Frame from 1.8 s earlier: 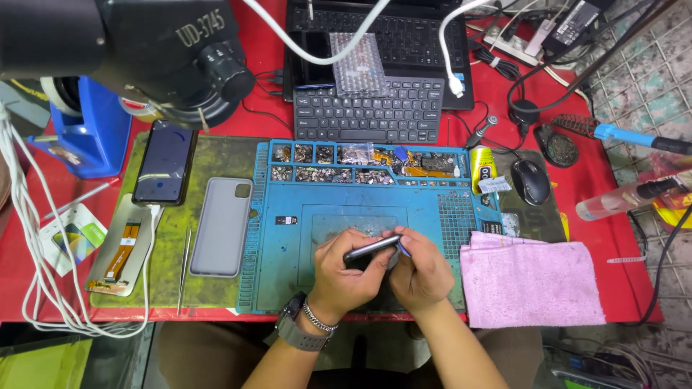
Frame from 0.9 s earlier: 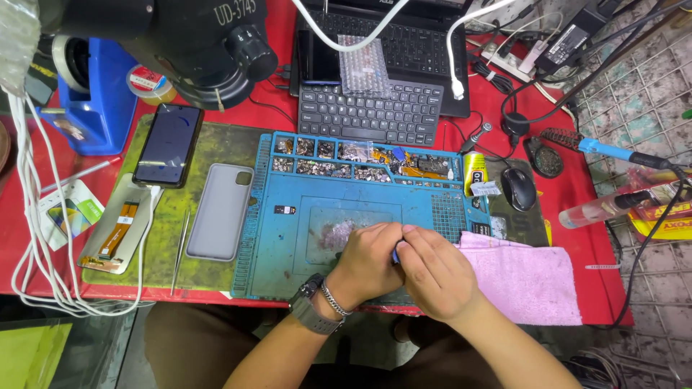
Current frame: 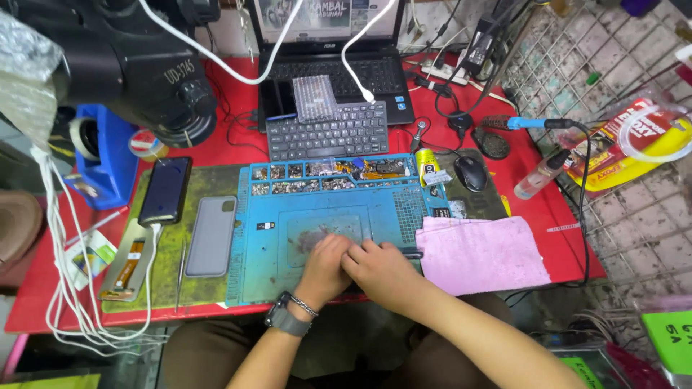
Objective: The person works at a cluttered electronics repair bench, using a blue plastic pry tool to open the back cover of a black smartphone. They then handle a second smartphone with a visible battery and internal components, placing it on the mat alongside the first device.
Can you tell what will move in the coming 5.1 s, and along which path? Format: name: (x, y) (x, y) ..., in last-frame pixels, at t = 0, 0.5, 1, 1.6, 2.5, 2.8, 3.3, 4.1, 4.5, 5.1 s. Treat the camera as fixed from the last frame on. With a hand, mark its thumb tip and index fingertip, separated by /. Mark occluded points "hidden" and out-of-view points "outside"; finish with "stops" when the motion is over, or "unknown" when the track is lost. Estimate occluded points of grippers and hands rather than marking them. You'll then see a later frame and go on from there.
black smartphone: (389, 254) (363, 237) (347, 243) (345, 254) (342, 246) (346, 250) (349, 234) (338, 223) (344, 229) (348, 230)
blue plastic pry pick: (414, 236) (446, 241) (437, 238) (437, 238) (437, 238) (437, 238) (437, 238) (386, 233) (386, 231) hidden
left hand: (353, 261)/(353, 252) (355, 258)/(343, 254) (342, 258)/(345, 265) (350, 273)/(353, 269) (352, 270)/(338, 256) (339, 292)/(343, 244) (353, 273)/(373, 225) (351, 230)/(336, 218) (359, 234)/(356, 224) (358, 234)/(356, 226)
right hand: (356, 269)/(349, 259) (439, 241)/(440, 235) (350, 284)/(346, 260) (352, 304)/(348, 267) (358, 295)/(350, 264) (375, 280)/(356, 256) (411, 258)/(406, 239) (396, 237)/(381, 232) (386, 237)/(383, 230) (372, 232)/(366, 227)

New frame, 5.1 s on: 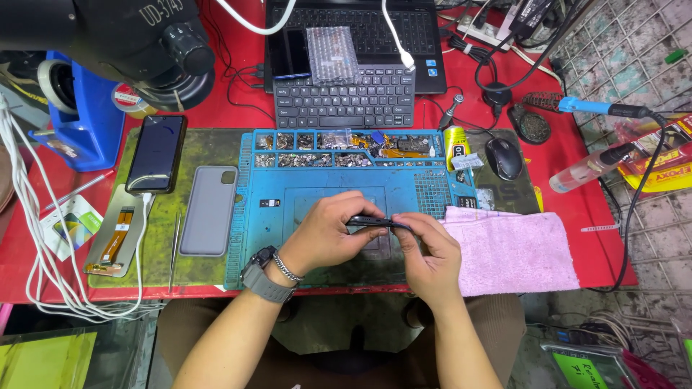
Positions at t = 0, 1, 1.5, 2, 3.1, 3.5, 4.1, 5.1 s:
black smartphone: (373, 223) (373, 220) (373, 216) (354, 212) (321, 220) (330, 230) (337, 229) (369, 226)
blue plastic pry pick: hidden (398, 227) (393, 222) (383, 212) (361, 221) (366, 223) (368, 226) hidden
left hand: (384, 228)/(383, 220) (387, 228)/(388, 218) (386, 221)/(384, 215) (370, 210)/(367, 207) (323, 219)/(319, 213) (349, 225)/(340, 224) (362, 223)/(349, 221) (389, 235)/(385, 220)
right hand: (401, 227)/(394, 221) (400, 227)/(397, 221) (399, 221)/(391, 214) (394, 220)/(386, 204) (361, 221)/(356, 217) (364, 221)/(360, 217) (367, 219)/(365, 216) (403, 234)/(388, 222)

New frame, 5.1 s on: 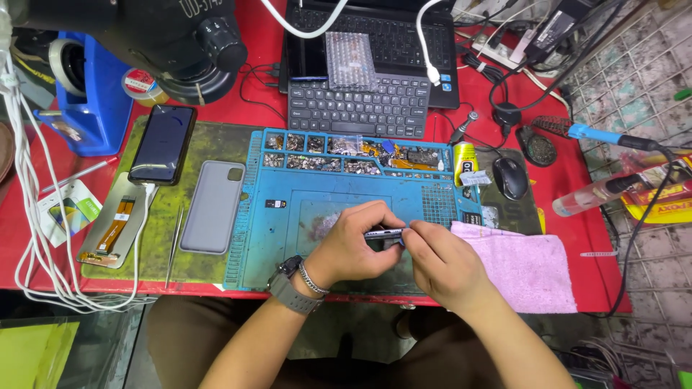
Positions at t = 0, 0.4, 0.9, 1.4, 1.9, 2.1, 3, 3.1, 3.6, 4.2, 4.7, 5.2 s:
black smartphone: (383, 236) (382, 230) (386, 234) (390, 234) (360, 231) (348, 230) (344, 258) (341, 261) (336, 264) (335, 262) (335, 273) (342, 267)
dark phone back cover: hidden hidden hidden hidden hidden hidden (348, 254) (345, 257) (337, 261) (337, 259) (343, 250) (339, 234)
left hand: (402, 245)/(399, 230) (397, 234)/(390, 223) (404, 235)/(390, 222) (404, 237)/(396, 223) (379, 253)/(363, 238) (368, 250)/(347, 233) (356, 289)/(333, 260) (349, 294)/(326, 261) (331, 304)/(307, 262) (327, 301)/(298, 246) (336, 299)/(304, 243) (341, 304)/(308, 242)
right hand: (417, 246)/(402, 233) (410, 227)/(403, 225) (436, 228)/(431, 222) (436, 236)/(436, 220) (377, 244)/(374, 231) (366, 245)/(363, 231) (367, 278)/(363, 266) (364, 282)/(360, 272) (353, 289)/(345, 278) (358, 284)/(351, 273) (360, 263)/(357, 251) (367, 223)/(361, 214)

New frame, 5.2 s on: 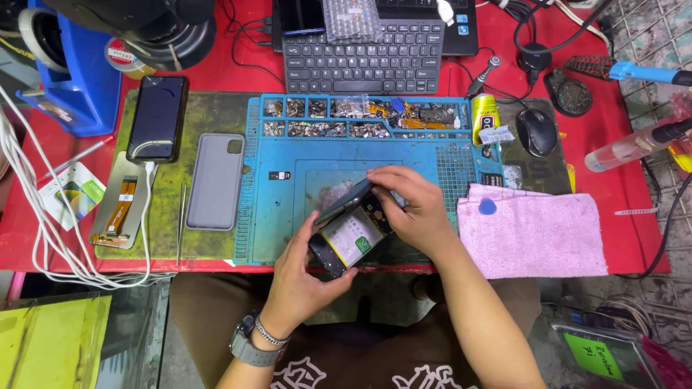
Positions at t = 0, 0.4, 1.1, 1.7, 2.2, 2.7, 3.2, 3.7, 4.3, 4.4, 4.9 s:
black smartphone: (351, 236) (354, 236) (337, 229) (356, 227) (354, 205) (311, 204) (315, 204) stops
dark phone back cover: (346, 202) (376, 175) (427, 180) (426, 185) (439, 172) (448, 173) (443, 179) (440, 176) (438, 176) (439, 175) (425, 186)
left hand: (353, 274)/(314, 212) (348, 275)/(316, 217) (315, 270)/(311, 225) (317, 279)/(319, 237) (325, 233)/(323, 219) (292, 246)/(276, 226) (288, 251)/(273, 224) (331, 205)/(330, 200) (350, 193)/(344, 194) (350, 194)/(343, 196) (350, 215)/(348, 215)
right hand: (376, 189)/(369, 180) (402, 174)/(398, 165) (446, 191)/(450, 196) (445, 191)/(451, 187) (457, 189)/(459, 190) (453, 195)/(454, 202) (450, 199)/(453, 207) (448, 196)/(450, 201) (445, 194)/(447, 197) (445, 195)/(447, 197) (432, 201)/(435, 203)

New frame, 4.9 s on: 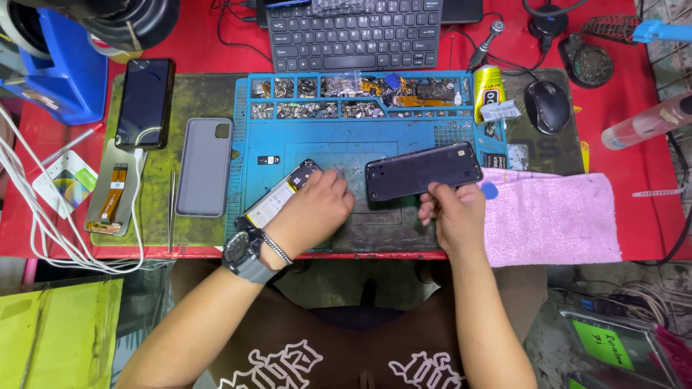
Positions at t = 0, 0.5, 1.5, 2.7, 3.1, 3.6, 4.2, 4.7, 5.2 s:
dark phone back cover: (423, 172) (413, 185) stops
tiny dark phone part: hidden hidden hidden hidden hidden (382, 231) (381, 245) (378, 254) (374, 262)
left hand: (343, 203)/(342, 203) (345, 194)/(337, 198) (331, 190)/(331, 192) (343, 204)/(338, 207) (344, 212)/(338, 209) (380, 231)/(389, 235) (370, 247)/(378, 241) (373, 260)/(377, 249) (368, 265)/(376, 251)
right hand: (431, 187)/(435, 190) (427, 229)/(418, 218) (390, 238)/(388, 218) (378, 238)/(378, 217) (377, 239)/(375, 219) (379, 242)/(381, 236) (391, 251)/(392, 243) (385, 259)/(387, 254) (383, 265)/(384, 259)

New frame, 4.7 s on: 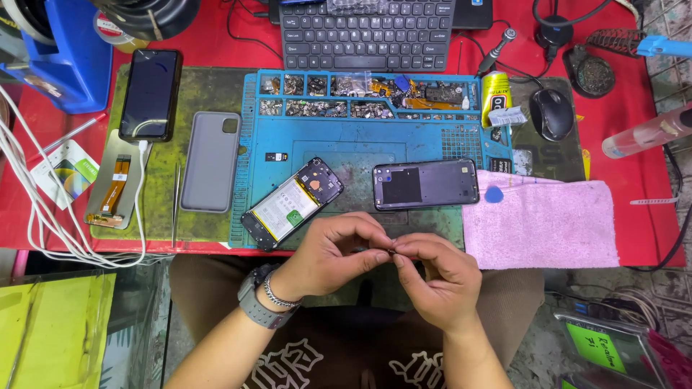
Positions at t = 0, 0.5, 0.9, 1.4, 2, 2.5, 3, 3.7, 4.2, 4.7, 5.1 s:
left hand: (386, 257)/(391, 247) (383, 262)/(391, 248) (384, 262)/(398, 247) (377, 265)/(398, 256) (385, 263)/(398, 252) (385, 260)/(403, 252) (390, 264)/(409, 253) (389, 262)/(409, 252) (389, 259)/(401, 241) (388, 242)/(404, 236) (389, 240)/(410, 226)
right hand: (397, 257)/(399, 251) (396, 263)/(396, 257) (398, 264)/(397, 261) (395, 267)/(393, 263) (396, 267)/(392, 262) (401, 264)/(401, 254) (403, 262)/(404, 253) (404, 259)/(405, 252) (400, 261)/(402, 252) (400, 241)/(397, 240) (402, 238)/(401, 239)

